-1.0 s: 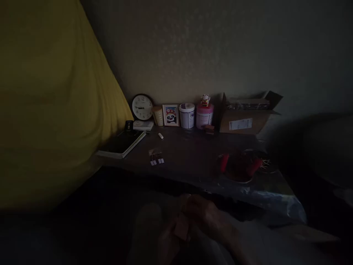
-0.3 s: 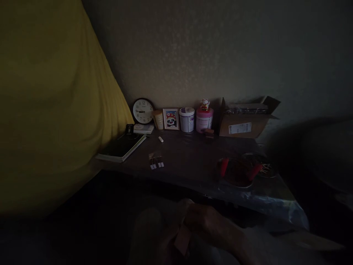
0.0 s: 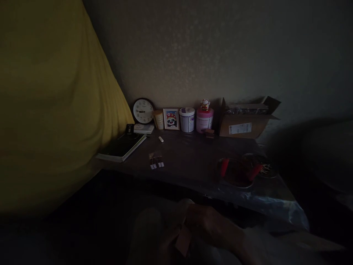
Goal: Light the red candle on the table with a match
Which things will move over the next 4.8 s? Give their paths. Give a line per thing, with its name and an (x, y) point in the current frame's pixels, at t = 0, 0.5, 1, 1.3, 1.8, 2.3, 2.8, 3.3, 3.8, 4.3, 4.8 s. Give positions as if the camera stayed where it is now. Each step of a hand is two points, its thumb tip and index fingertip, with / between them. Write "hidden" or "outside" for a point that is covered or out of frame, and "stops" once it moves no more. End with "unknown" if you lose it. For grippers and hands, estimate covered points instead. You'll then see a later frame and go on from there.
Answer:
small brown matchbox: hidden hidden hidden (182, 226) (188, 218) (194, 218) (197, 203) (202, 205) (199, 199) (202, 195) (203, 195)
right hand: (189, 225)/(185, 229) (189, 224)/(186, 230) (198, 207)/(194, 207) (198, 204)/(198, 206) (206, 207)/(203, 209) (212, 213)/(210, 219) (211, 224)/(209, 191) (206, 217)/(210, 193) (216, 208)/(213, 194) (226, 195)/(221, 197) (221, 199)/(217, 198)

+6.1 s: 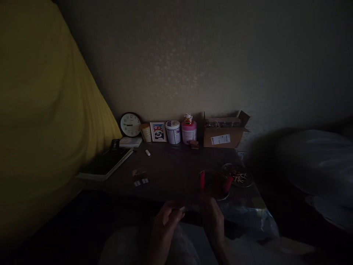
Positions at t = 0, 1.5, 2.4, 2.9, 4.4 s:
wooden matchstick: hidden (206, 193) (211, 185) (209, 179) (206, 173)
left hand: (180, 206)/(183, 204) (180, 207)/(178, 205) (172, 211)/(174, 208) (170, 211)/(173, 209) (169, 210)/(172, 209)
right hand: (203, 204)/(198, 198) (212, 197)/(209, 196) (216, 190)/(215, 190) (213, 183)/(212, 183) (210, 177)/(210, 178)

